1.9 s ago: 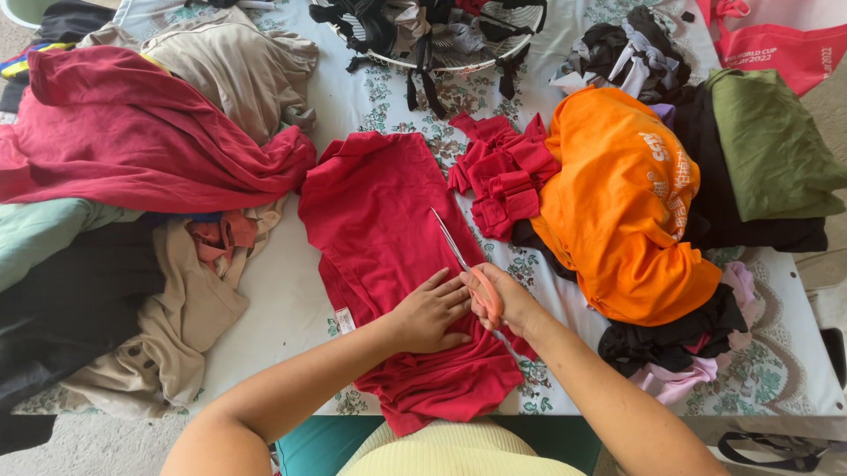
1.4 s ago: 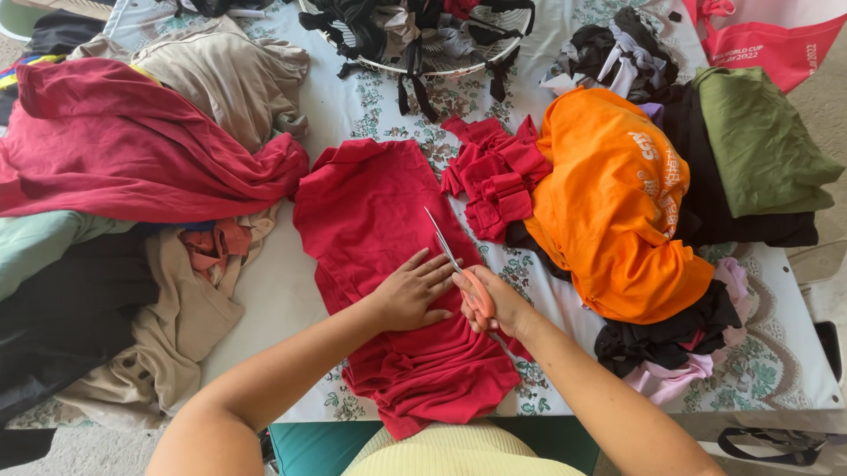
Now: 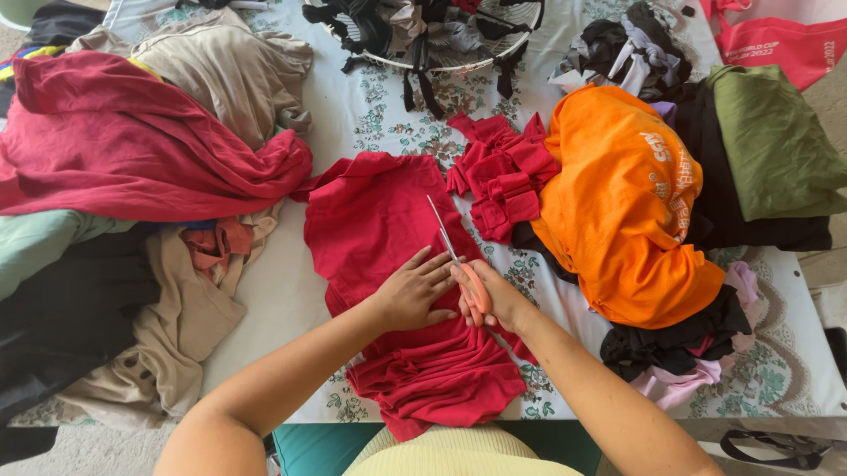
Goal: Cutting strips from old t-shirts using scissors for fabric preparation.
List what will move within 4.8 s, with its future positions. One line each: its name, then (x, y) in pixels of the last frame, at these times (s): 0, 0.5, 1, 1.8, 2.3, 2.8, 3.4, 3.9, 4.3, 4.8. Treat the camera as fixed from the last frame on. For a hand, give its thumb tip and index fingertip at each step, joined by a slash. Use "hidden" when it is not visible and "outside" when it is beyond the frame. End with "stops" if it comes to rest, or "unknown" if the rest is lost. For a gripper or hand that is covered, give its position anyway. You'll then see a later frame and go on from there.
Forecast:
orange-handled scissors: (458, 263) (461, 263) (464, 271) (456, 260) (459, 258) (459, 263) (458, 264) (455, 264) (458, 272) (466, 278)
red t-shirt piece: (401, 286) (402, 290) (402, 292) (399, 293) (401, 298) (402, 301) (406, 299) (406, 302) stops
left hand: (452, 318)/(458, 274) (458, 333)/(465, 285) (452, 317)/(457, 271) (451, 324)/(458, 274) (450, 336)/(462, 288) (448, 309)/(454, 299) (444, 277)/(447, 254) (446, 284)/(448, 263) (422, 221)/(414, 184) (423, 211)/(428, 210)
right hand: (456, 267)/(459, 274) (458, 262)/(461, 274) (459, 276)/(467, 282) (455, 260)/(457, 269) (457, 256)/(459, 268) (457, 263)/(461, 275) (451, 270)/(456, 276) (450, 267)/(455, 272) (451, 285)/(458, 278) (463, 301)/(462, 281)

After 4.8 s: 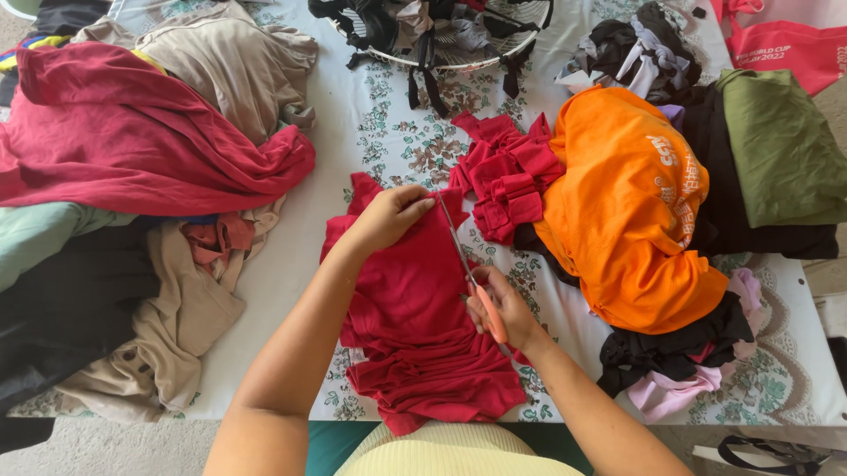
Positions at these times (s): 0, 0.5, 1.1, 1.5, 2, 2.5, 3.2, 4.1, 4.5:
orange-handled scissors: (470, 275) (468, 272) (470, 271) (469, 269) (467, 267) (465, 266) (464, 261) (460, 272) (476, 258)
left hand: (428, 206)/(433, 206) (427, 196)/(431, 196) (428, 208)/(431, 208) (429, 208)/(434, 209) (429, 208)/(434, 212) (432, 210)/(436, 216) (436, 211)/(437, 221) (438, 228)/(439, 238) (442, 238)/(445, 247)
right hand: (466, 298)/(466, 278) (467, 295)/(467, 273) (462, 295)/(466, 270) (461, 295)/(466, 267) (464, 289)/(462, 266) (463, 289)/(460, 265) (469, 285)/(451, 259) (460, 294)/(442, 275) (482, 275)/(454, 268)

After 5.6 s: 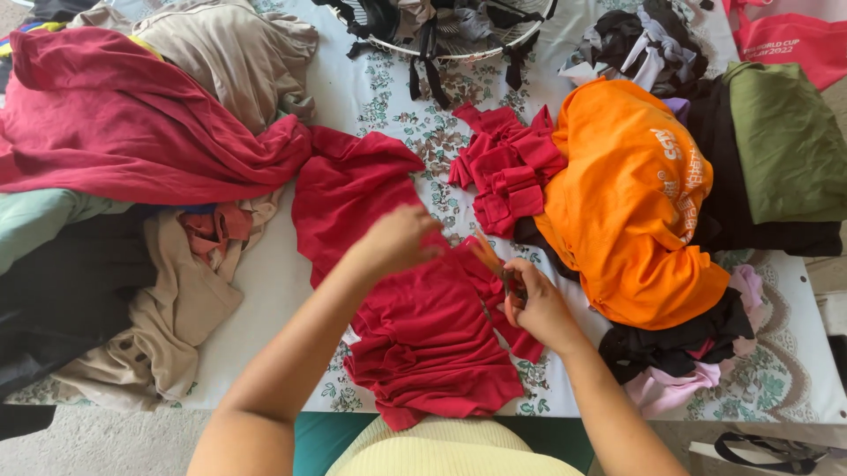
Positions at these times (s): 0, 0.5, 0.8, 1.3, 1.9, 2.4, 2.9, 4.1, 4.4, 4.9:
orange-handled scissors: (504, 274) (554, 262) (607, 270) (598, 265) (576, 249) (544, 253) (541, 245) (516, 248) stops
red t-shirt piece: (396, 275) (396, 274) (396, 274) (396, 274) (394, 270) (388, 243) (375, 195) (372, 198) (389, 210) (384, 223)
red fabric strip: (500, 304) (519, 305) (541, 308) (536, 146) (516, 148) stops
left hand: (437, 252)/(437, 227) (504, 340)/(506, 254) (529, 364)/(544, 321) (527, 163)/(535, 152) (469, 292)/(446, 251) (433, 220)/(426, 181) (439, 205)/(419, 168) (414, 305)/(418, 276) (409, 304)/(424, 294) (405, 324)/(399, 267)
right hand: (510, 306)/(505, 270) (517, 275)/(541, 248) (548, 272)/(582, 249) (529, 283)/(548, 259) (521, 286)/(545, 248) (519, 282)/(526, 254) (513, 274)/(530, 251) (448, 241)/(447, 237) (509, 257)/(502, 250) (477, 292)/(475, 269)

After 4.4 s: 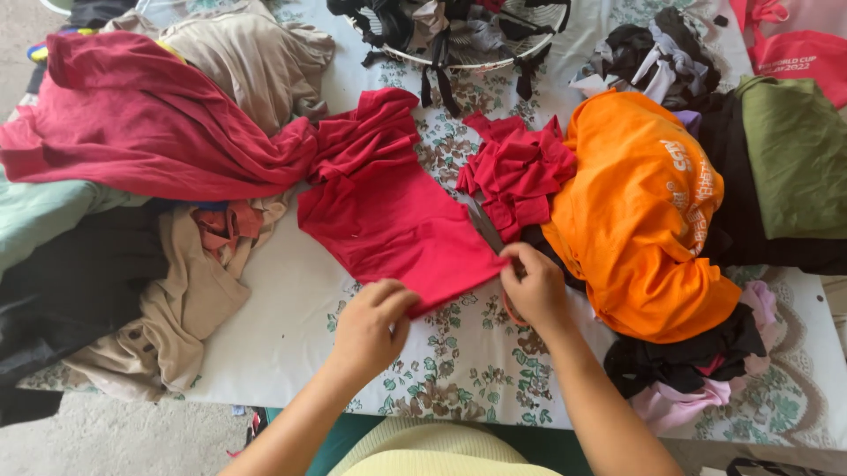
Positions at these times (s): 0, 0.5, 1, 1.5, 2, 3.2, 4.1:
orange-handled scissors: (500, 249) (500, 249) (500, 249) (500, 249) (500, 249) (530, 291) (568, 342)
red t-shirt piece: (389, 214) (385, 227) (387, 224) (388, 233) (381, 227) (378, 216) (389, 214)
left hand: (403, 310)/(419, 301) (400, 330)/(397, 273) (407, 307)/(401, 249) (433, 344)/(439, 290) (439, 292)/(434, 243) (476, 324)/(483, 282) (493, 265)/(489, 262)
right hand: (508, 266)/(501, 259) (474, 301)/(473, 276) (452, 311)/(447, 284) (457, 237)/(465, 235) (446, 271)/(434, 252) (539, 319)/(538, 306) (553, 355)/(556, 333)

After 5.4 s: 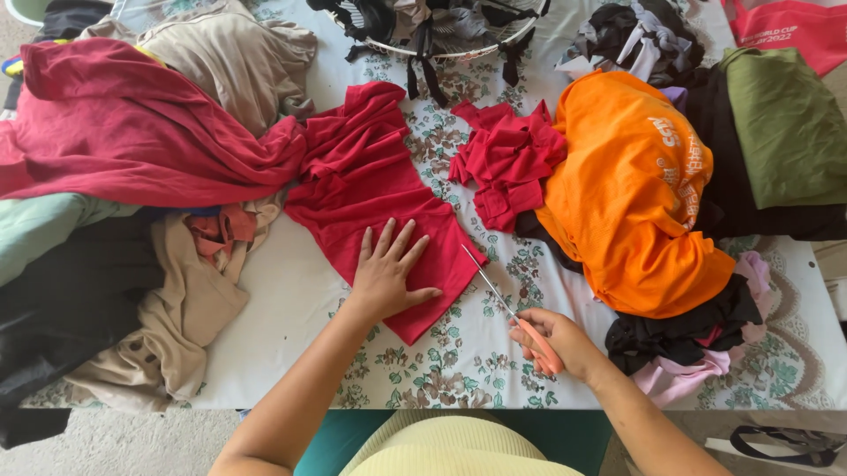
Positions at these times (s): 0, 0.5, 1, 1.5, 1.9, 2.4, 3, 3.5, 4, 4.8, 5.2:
orange-handled scissors: (515, 317) (508, 311) (505, 308) (502, 304) (501, 303) (502, 298) (496, 289) (492, 282) (484, 273) stops
left hand: (438, 294)/(425, 239) (427, 287)/(418, 233) (466, 274)/(459, 260) (468, 271)/(468, 262) (469, 267)/(469, 265) (469, 269)/(469, 266) (470, 268)/(472, 266) (467, 273)/(471, 269) (470, 283)/(470, 277) (470, 295)/(471, 289) (468, 297)/(470, 290)
right hand: (515, 334)/(514, 321) (503, 327)/(506, 314) (500, 323)/(502, 313) (495, 321)/(499, 313) (491, 319)/(499, 310) (494, 311)/(498, 307) (489, 301)/(493, 300) (483, 287)/(490, 297) (475, 279)/(482, 290) (474, 274)/(480, 280) (475, 274)/(483, 279)

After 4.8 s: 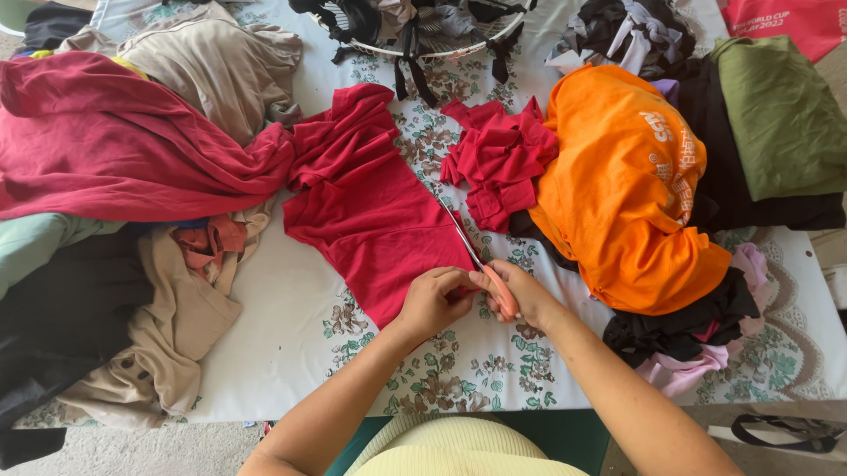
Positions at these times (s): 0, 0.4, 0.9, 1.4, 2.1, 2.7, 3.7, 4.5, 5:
orange-handled scissors: (482, 266) (483, 266) (478, 264) (475, 265) (477, 263) (478, 264) (496, 262) (490, 283) (476, 278)
left hand: (470, 296)/(470, 289) (467, 297)/(469, 291) (467, 299)/(468, 291) (466, 300)/(468, 293) (466, 299)/(469, 292) (466, 299)/(467, 293) (452, 277)/(443, 236) (432, 262)/(410, 214) (421, 253)/(402, 210)
right hand: (472, 273)/(479, 279) (474, 273)/(482, 278) (469, 272)/(476, 274) (467, 272)/(477, 275) (468, 270)/(480, 276) (469, 269)/(478, 276) (495, 279)/(497, 268) (495, 298)/(490, 277) (485, 295)/(479, 278)

